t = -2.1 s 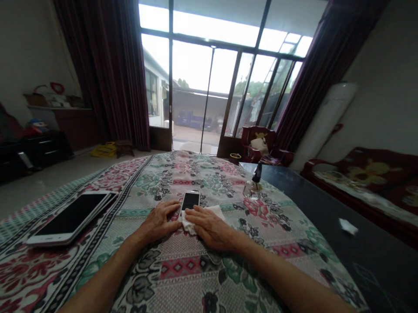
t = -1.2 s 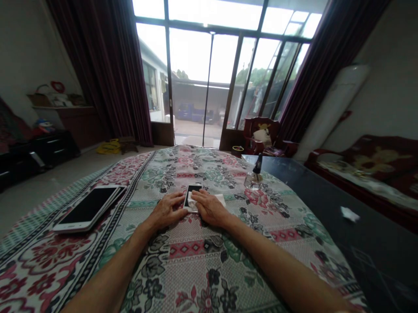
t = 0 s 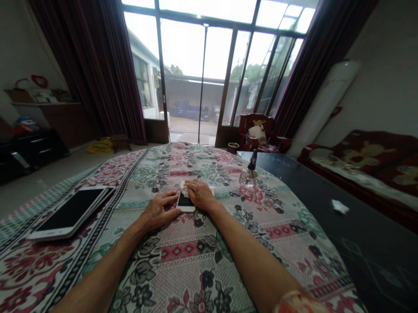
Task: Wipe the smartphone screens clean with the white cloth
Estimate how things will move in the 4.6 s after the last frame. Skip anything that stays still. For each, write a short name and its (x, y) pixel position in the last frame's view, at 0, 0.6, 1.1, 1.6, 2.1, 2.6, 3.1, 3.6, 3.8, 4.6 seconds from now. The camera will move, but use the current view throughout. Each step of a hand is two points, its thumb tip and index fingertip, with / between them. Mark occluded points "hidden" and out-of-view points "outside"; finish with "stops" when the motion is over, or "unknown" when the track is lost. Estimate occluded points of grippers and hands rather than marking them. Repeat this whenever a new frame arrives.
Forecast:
white cloth: (195, 189) (192, 189) (192, 189) (191, 186) (188, 188) (189, 186) (196, 197) (188, 188) (188, 188) (194, 193)
left hand: (180, 209)/(183, 198) (181, 209)/(184, 199) (180, 209)/(183, 199) (180, 209)/(183, 198) (180, 203)/(180, 199) (181, 204)/(182, 198) (182, 205)/(183, 198) (177, 202)/(182, 202) (178, 202)/(180, 201) (175, 197)/(178, 198)
right hand: (189, 189)/(183, 189) (183, 192)/(177, 190) (186, 191)/(180, 190) (193, 186)/(187, 185) (191, 189)/(184, 186) (190, 186)/(183, 185) (186, 201)/(177, 203) (190, 190)/(179, 189) (189, 190)/(179, 189) (186, 194)/(179, 194)

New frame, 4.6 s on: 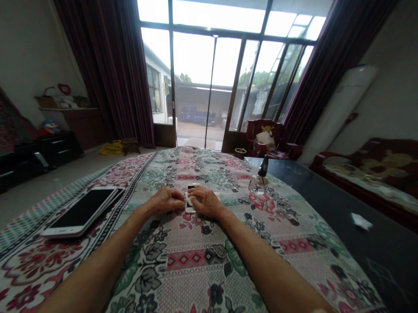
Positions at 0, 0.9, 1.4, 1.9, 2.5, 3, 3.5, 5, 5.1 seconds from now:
white cloth: (201, 197) (198, 198) (195, 206) (193, 189) (194, 205) (196, 190) (197, 208) (200, 200) (200, 204)
left hand: (183, 201)/(186, 203) (187, 185)/(190, 184) (187, 186)/(189, 183) unknown
right hand: (193, 198)/(186, 198) (192, 198)/(186, 198) (192, 206)/(186, 210) (193, 188)/(190, 191) (193, 202)/(188, 204) (196, 189)/(192, 190) (200, 206)/(194, 208) (202, 200)/(196, 200) (202, 202)/(196, 202)

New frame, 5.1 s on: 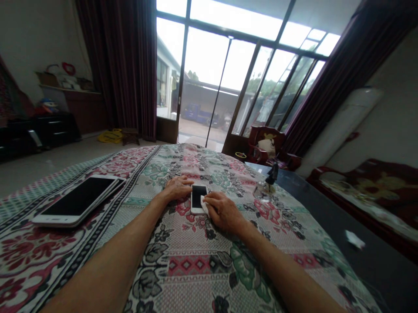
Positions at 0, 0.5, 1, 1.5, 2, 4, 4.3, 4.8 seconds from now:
white cloth: (205, 206) (202, 192) (197, 192) (198, 188) (198, 196) (201, 213) (216, 215) (203, 214)
right hand: (208, 204)/(201, 203) (203, 191)/(198, 190) (200, 191)/(191, 190) (200, 188)/(193, 187) (202, 194)/(193, 195) (206, 213)/(197, 215) (218, 210)/(207, 212) (205, 211)/(198, 215)

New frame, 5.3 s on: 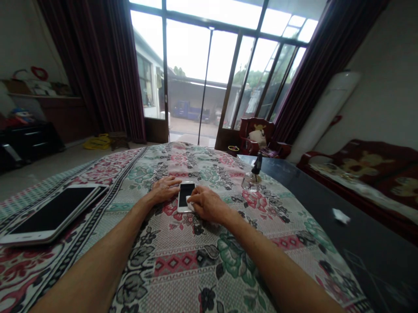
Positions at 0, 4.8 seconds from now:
white cloth: (191, 205) (184, 188)
right hand: (193, 204)/(191, 208) (185, 188)/(181, 186)

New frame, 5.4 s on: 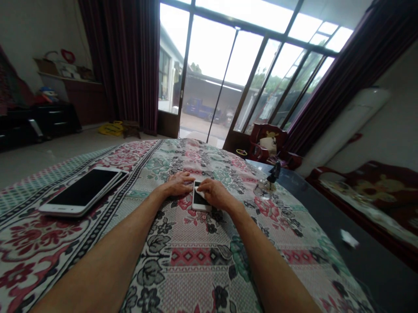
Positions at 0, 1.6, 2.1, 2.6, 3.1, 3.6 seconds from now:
white cloth: (201, 193) (209, 207) (201, 211) (207, 212) (220, 207) (210, 211)
left hand: (192, 188)/(195, 183) (189, 191)/(195, 190) stops
right hand: (205, 192)/(195, 194) (201, 211)/(189, 207) (207, 212)/(200, 216) (212, 212)/(203, 215) (191, 212)/(187, 211) (217, 212)/(204, 210)

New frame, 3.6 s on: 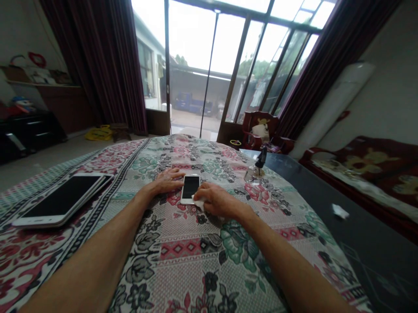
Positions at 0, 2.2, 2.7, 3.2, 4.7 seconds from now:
white cloth: (199, 203) (190, 197) (197, 195) (194, 191) (191, 184)
right hand: (206, 203)/(193, 203) (186, 198)/(183, 202) (187, 198)/(185, 200) (194, 189)/(188, 191) (194, 183)/(189, 184)

